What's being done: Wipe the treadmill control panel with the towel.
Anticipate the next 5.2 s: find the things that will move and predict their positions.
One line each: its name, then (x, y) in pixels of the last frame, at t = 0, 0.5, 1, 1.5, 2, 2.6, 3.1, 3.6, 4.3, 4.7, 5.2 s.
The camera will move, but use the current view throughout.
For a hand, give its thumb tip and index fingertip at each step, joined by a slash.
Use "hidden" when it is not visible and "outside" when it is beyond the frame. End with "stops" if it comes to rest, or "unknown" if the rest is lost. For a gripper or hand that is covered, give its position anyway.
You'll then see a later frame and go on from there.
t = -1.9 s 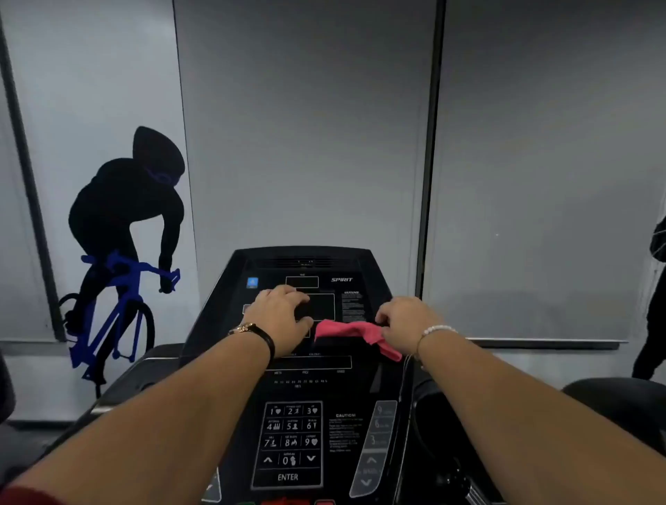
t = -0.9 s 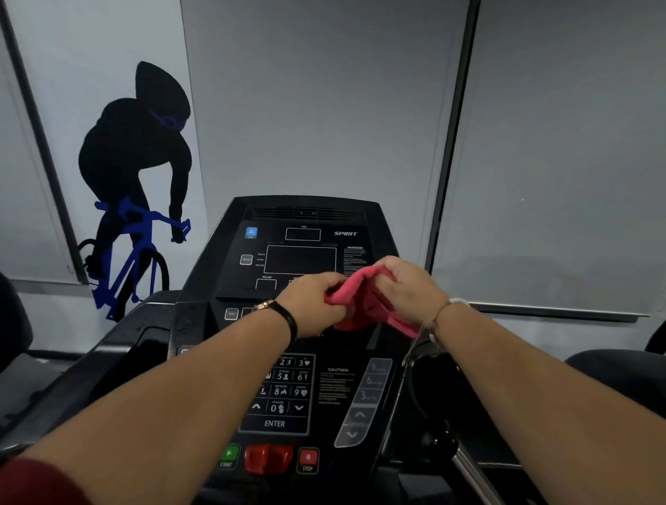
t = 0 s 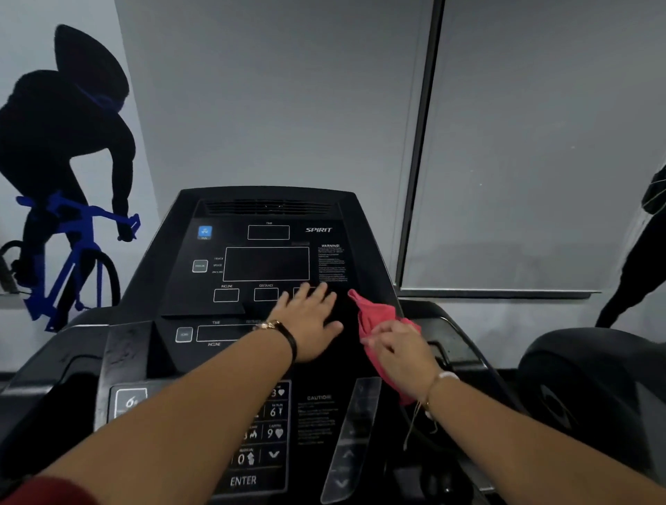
pink towel: (379, 325) (381, 310) (385, 331) (385, 332) (380, 347) (384, 396) (386, 374) (383, 380) (406, 441) (405, 466) (376, 467)
left hand: (339, 320)/(334, 286) (337, 328)/(337, 287) (341, 340)/(333, 302) (337, 343)/(335, 304) (337, 347)/(334, 306) (333, 349)/(334, 305) (329, 361)/(340, 328) (329, 399)/(326, 358) (368, 442)/(379, 432) (380, 467)/(378, 435) (347, 488)/(348, 456)
right hand: (363, 338)/(359, 344) (378, 342)/(370, 310) (397, 347)/(370, 323) (399, 351)/(371, 325) (373, 365)/(365, 350) (391, 420)/(376, 399) (387, 390)/(377, 378) (384, 395)/(371, 382) (480, 409)/(478, 407) (486, 430)/(489, 426) (485, 430)/(488, 423)

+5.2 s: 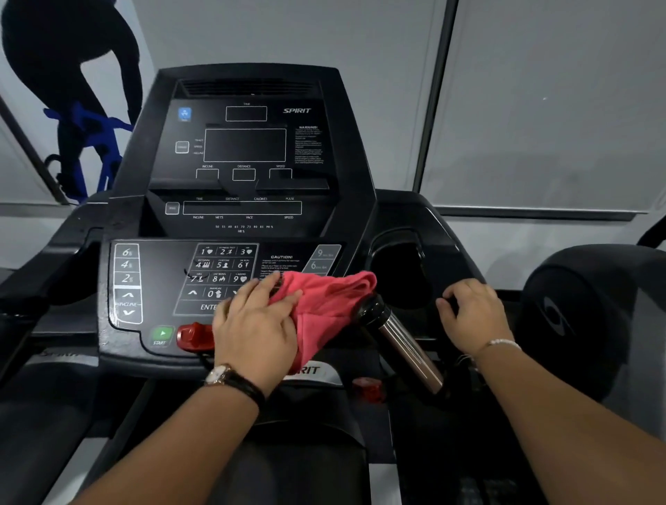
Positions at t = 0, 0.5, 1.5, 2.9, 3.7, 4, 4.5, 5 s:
pink towel: (321, 307) (331, 309) (337, 319) (418, 315) (389, 355) (414, 379) (447, 407) (440, 371)
left hand: (289, 314)/(301, 301) (339, 335)/(313, 275) (328, 306)/(352, 292) (412, 329)/(418, 308) (412, 265)/(417, 269) (418, 271)/(418, 272) (421, 274)/(416, 276) (420, 278)/(410, 290)
right hand: (440, 299)/(445, 295) (439, 299)/(445, 295) (439, 297)/(443, 293) (440, 280)/(432, 284) (367, 385)/(390, 314) (388, 379)/(391, 347) (424, 422)/(428, 372) (459, 386)/(452, 364)

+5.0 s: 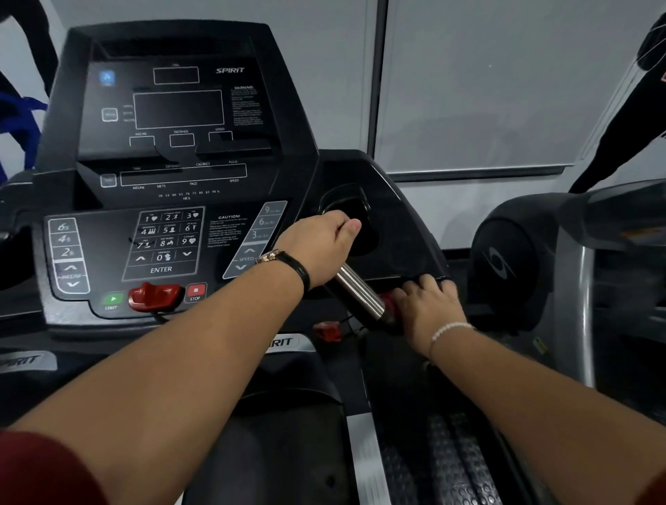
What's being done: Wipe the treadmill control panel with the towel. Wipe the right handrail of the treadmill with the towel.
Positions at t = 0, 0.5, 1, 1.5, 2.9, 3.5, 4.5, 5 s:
pink towel: (388, 306) (347, 315) (393, 313) (396, 299) (409, 321) (449, 297) outside outside
left hand: (356, 217)/(351, 231) (358, 208)/(357, 228) (355, 211)/(353, 228) (365, 241)/(355, 248) (369, 237)/(345, 251) (371, 241)/(350, 249) outside/(532, 424) outside/(545, 463)
right hand: (404, 316)/(398, 299) (323, 334)/(341, 259) (391, 319)/(386, 291) (404, 314)/(396, 300) (412, 321)/(405, 312) (443, 316)/(444, 286) outside outside

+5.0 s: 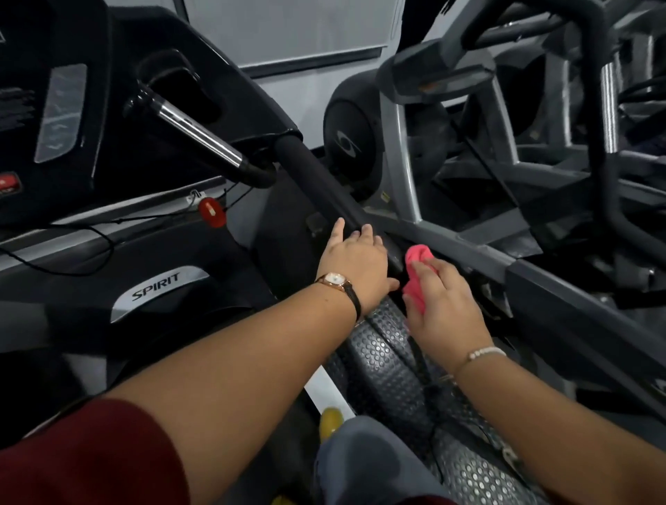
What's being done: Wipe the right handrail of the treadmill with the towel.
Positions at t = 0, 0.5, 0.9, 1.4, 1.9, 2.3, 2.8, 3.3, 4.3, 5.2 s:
pink towel: (416, 275) (415, 275) (424, 284) (441, 296) (438, 308) (428, 316) (405, 342) (467, 319) (432, 283) (376, 234)
left hand: (401, 272)/(378, 223) (402, 272)/(379, 223) (400, 273)/(378, 225) (402, 275)/(378, 227) (405, 278)/(379, 233) (406, 281)/(374, 240) (402, 279)/(375, 234) (420, 283)/(379, 264) (379, 267)/(380, 228) (331, 232)/(347, 205)
right hand: (408, 294)/(414, 259) (408, 296)/(410, 263) (421, 297)/(415, 266) (437, 305)/(428, 275) (428, 288)/(422, 309) (442, 347)/(424, 337) (425, 390)/(423, 390) (455, 310)/(438, 296) (427, 305)/(417, 262) (374, 243)/(359, 215)

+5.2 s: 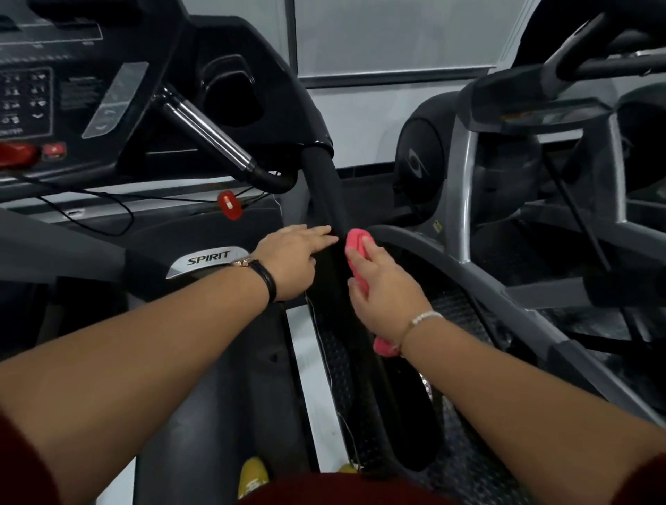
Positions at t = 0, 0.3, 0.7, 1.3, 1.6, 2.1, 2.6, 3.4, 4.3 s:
pink towel: (359, 266) (348, 306) (363, 299) (379, 297) (366, 305) (381, 292) (375, 281) (363, 224) (357, 230)
left hand: (312, 252)/(341, 228) (311, 259)/(346, 231) (353, 258)/(357, 248) (389, 274)/(332, 268) (344, 270)/(322, 272) (396, 293)/(330, 256) (387, 324)/(402, 304) (392, 238)/(363, 250) (376, 240)/(365, 212)
right hand: (351, 275)/(348, 242) (362, 325)/(342, 332) (351, 288)/(343, 266) (408, 331)/(404, 311) (415, 318)/(410, 308) (411, 320)/(400, 308) (410, 330)/(409, 308) (402, 322)/(395, 314) (405, 323)/(395, 316)

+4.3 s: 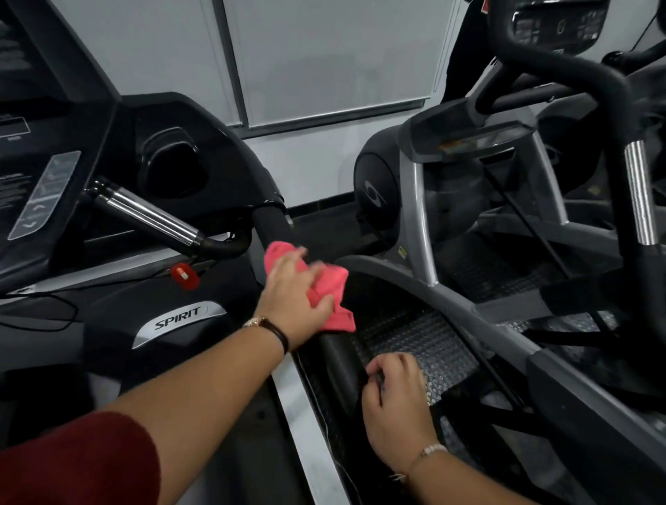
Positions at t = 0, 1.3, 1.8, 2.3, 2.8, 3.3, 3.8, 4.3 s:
pink towel: (315, 286) (307, 292) (284, 269) (274, 285) (309, 270) (279, 256) (273, 267) (268, 260)
left hand: (334, 294)/(321, 265) (356, 316)/(320, 250) (222, 231)/(223, 206) (181, 189)/(181, 169) stops
right hand: (373, 381)/(364, 372) (352, 352)/(349, 339) (294, 276)/(304, 268) (280, 302)/(284, 247) (283, 292)/(298, 303) (268, 232)/(310, 244) (269, 264)/(288, 262) (258, 251)/(288, 244)

